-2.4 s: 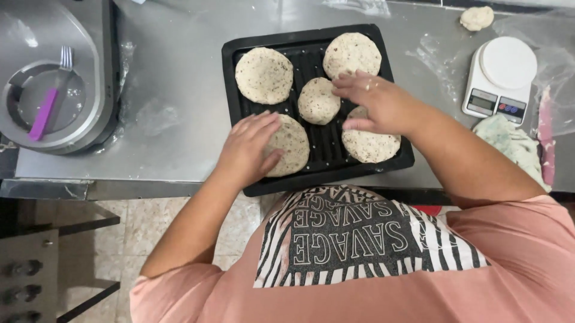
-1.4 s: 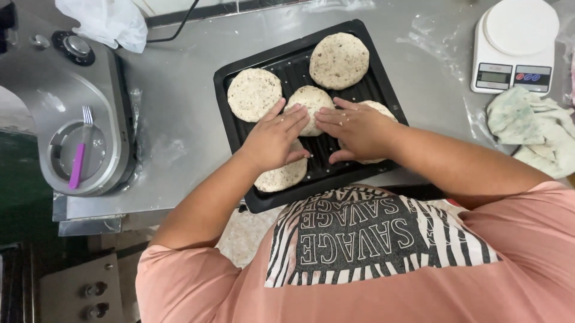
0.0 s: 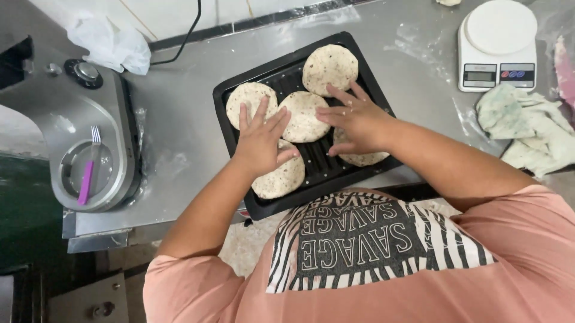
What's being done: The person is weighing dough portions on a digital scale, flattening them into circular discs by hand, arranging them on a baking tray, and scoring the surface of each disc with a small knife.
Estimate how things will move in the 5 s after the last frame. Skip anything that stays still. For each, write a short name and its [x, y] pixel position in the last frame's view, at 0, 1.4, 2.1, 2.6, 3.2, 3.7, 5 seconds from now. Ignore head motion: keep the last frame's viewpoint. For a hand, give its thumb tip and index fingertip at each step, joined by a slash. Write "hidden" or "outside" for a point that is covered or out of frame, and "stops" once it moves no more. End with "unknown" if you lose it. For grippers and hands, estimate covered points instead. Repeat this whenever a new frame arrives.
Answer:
left hand: [303, 153]/[288, 115] [310, 156]/[300, 125] [268, 121]/[256, 93] [281, 156]/[261, 120] [267, 147]/[250, 122] [258, 122]/[243, 102] [277, 187]/[261, 153]
right hand: [328, 157]/[315, 117] [316, 163]/[311, 124] [330, 113]/[330, 74] [282, 142]/[268, 103] [259, 138]/[251, 107] [257, 132]/[251, 97] [291, 196]/[260, 154]

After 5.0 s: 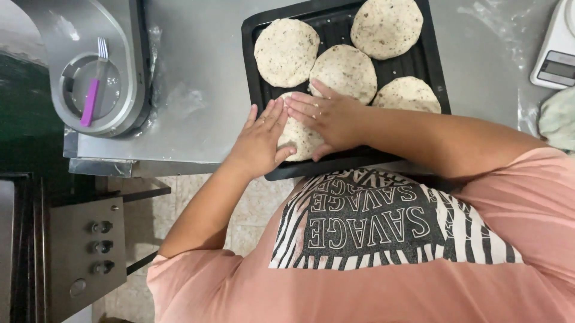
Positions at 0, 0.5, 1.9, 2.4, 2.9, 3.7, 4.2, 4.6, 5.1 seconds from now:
left hand: [297, 151]/[287, 110] [306, 189]/[295, 135] [302, 178]/[289, 135] [301, 178]/[291, 139] [296, 176]/[287, 141] [293, 173]/[287, 144] [291, 169]/[289, 141] [287, 163]/[285, 135] [369, 183]/[369, 158]
right hand: [312, 164]/[287, 111] [322, 187]/[300, 133] [367, 171]/[374, 109] [363, 140]/[377, 89] [372, 87]/[390, 30] [351, 57]/[369, 2] [366, 56]/[386, 4] [448, 135]/[443, 117] outside

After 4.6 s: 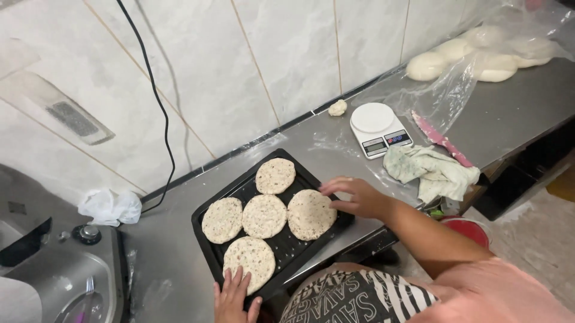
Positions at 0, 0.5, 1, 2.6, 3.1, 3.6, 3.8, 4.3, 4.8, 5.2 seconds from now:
small dark knife: hidden hidden hidden hidden hidden [426, 24] [482, 114] [416, 241] [350, 207] [294, 221]
left hand: [260, 296]/[249, 272] [322, 269]/[313, 251] [427, 229]/[423, 214] [418, 221]/[409, 218] [442, 191]/[429, 188] [452, 188]/[439, 183] [467, 182]/[439, 172] [417, 241]/[407, 239] [340, 274]/[343, 258] [253, 312]/[263, 305]
right hand: [330, 204]/[322, 196] [456, 185]/[463, 188] [508, 187]/[502, 186] unknown

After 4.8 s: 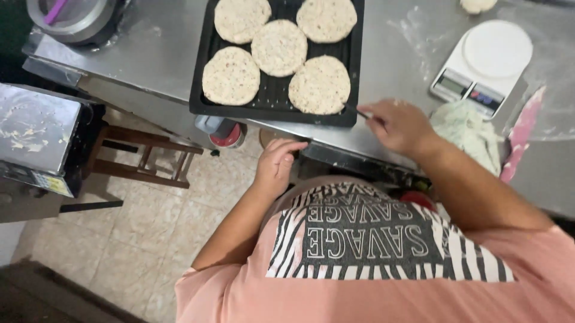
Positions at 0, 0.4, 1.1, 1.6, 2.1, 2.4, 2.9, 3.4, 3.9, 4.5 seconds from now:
black baking tray: [279, 51] [279, 51] [279, 51] [279, 51] [294, 48] [291, 46] [290, 44] stops
small dark knife: [359, 113] [302, 76] [318, 68] [340, 67] [356, 55] [345, 101] [363, 72] [288, 27] [299, 41] [316, 52]
left hand: [286, 152]/[305, 145] [195, 114]/[211, 116] [186, 63]/[190, 68] [186, 67]/[198, 64] [225, 88]/[235, 81] [227, 85]/[233, 82] stops
right hand: [368, 122]/[360, 110] [315, 82]/[308, 80] [328, 71]/[324, 75] [342, 81]/[336, 67] [352, 60]/[357, 52] [346, 120]/[346, 103] [359, 89]/[360, 74] [301, 39]/[288, 26] [311, 55]/[300, 42] [336, 55]/[319, 53]

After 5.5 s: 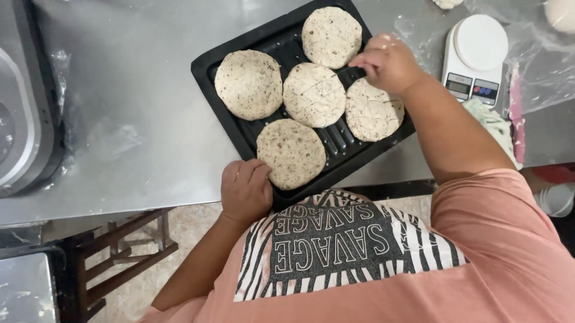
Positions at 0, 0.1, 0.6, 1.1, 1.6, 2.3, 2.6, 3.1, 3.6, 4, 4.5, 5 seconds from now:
small dark knife: [352, 66] [363, 53] [361, 47] [341, 27] [332, 10] [346, 31] [333, 54] [275, 105] [266, 83] [250, 85] [250, 60] [308, 69]
right hand: [361, 61]/[350, 67] [375, 49]/[366, 53] [373, 46]/[368, 47] [352, 23]/[346, 24] [344, 14]/[333, 2] [354, 46]/[346, 33] [347, 74]/[336, 61] [290, 115]/[280, 110] [283, 90]/[268, 84] [265, 75]/[254, 88] [263, 47]/[247, 60] [320, 62]/[314, 72]

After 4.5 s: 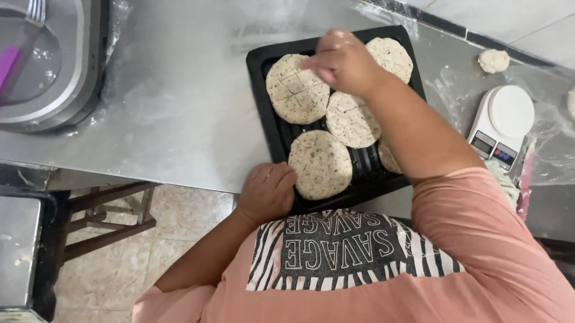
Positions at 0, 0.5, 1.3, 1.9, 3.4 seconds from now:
black baking tray: [343, 120] [344, 119] [353, 122] [355, 125] [368, 126]
small dark knife: [303, 67] [356, 92] [325, 177] [314, 143] [455, 178]
left hand: [287, 179]/[294, 179] [288, 183]/[294, 180] [300, 192]/[291, 178] [301, 187]/[294, 176] [297, 183]/[294, 177]
right hand: [318, 59]/[300, 66] [369, 89]/[361, 97] [333, 174]/[326, 177] [324, 156]/[315, 145] [456, 192]/[457, 183]

